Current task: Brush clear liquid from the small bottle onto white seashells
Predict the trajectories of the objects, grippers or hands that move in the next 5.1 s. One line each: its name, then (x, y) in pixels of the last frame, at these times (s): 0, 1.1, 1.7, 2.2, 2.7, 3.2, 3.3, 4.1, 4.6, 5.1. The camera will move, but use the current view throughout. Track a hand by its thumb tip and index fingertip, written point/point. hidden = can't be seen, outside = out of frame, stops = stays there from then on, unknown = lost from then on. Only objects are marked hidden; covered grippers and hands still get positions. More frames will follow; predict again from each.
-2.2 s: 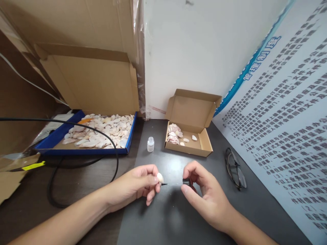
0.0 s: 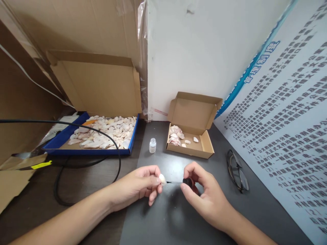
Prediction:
right hand: (183, 186)/(187, 184) (184, 183)/(187, 181) (184, 185)/(188, 183) (183, 184)/(187, 182) (184, 184)/(187, 183) (182, 184)/(187, 183) (182, 184)/(187, 183) (184, 180)/(187, 179) stops

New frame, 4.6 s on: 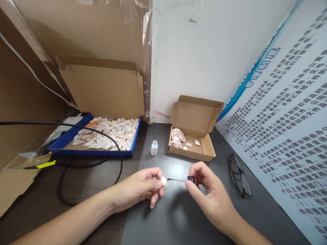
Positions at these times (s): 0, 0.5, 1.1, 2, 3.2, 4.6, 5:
small white seashell: (164, 182) (164, 181) (164, 182) (165, 182) (183, 179) stops
black bottle cap with brush: (190, 180) (188, 181) (188, 182) (189, 178) (203, 164) (203, 166) (204, 167)
left hand: (168, 185)/(161, 184) (168, 185)/(161, 184) (169, 185)/(161, 184) (169, 185)/(162, 185) (186, 181)/(181, 181) (188, 181)/(181, 183) (188, 183)/(182, 182)
right hand: (186, 182)/(190, 182) (186, 182)/(190, 183) (185, 183)/(189, 182) (185, 181)/(189, 180) (202, 166)/(198, 162) (202, 170)/(198, 166) (202, 170)/(198, 167)

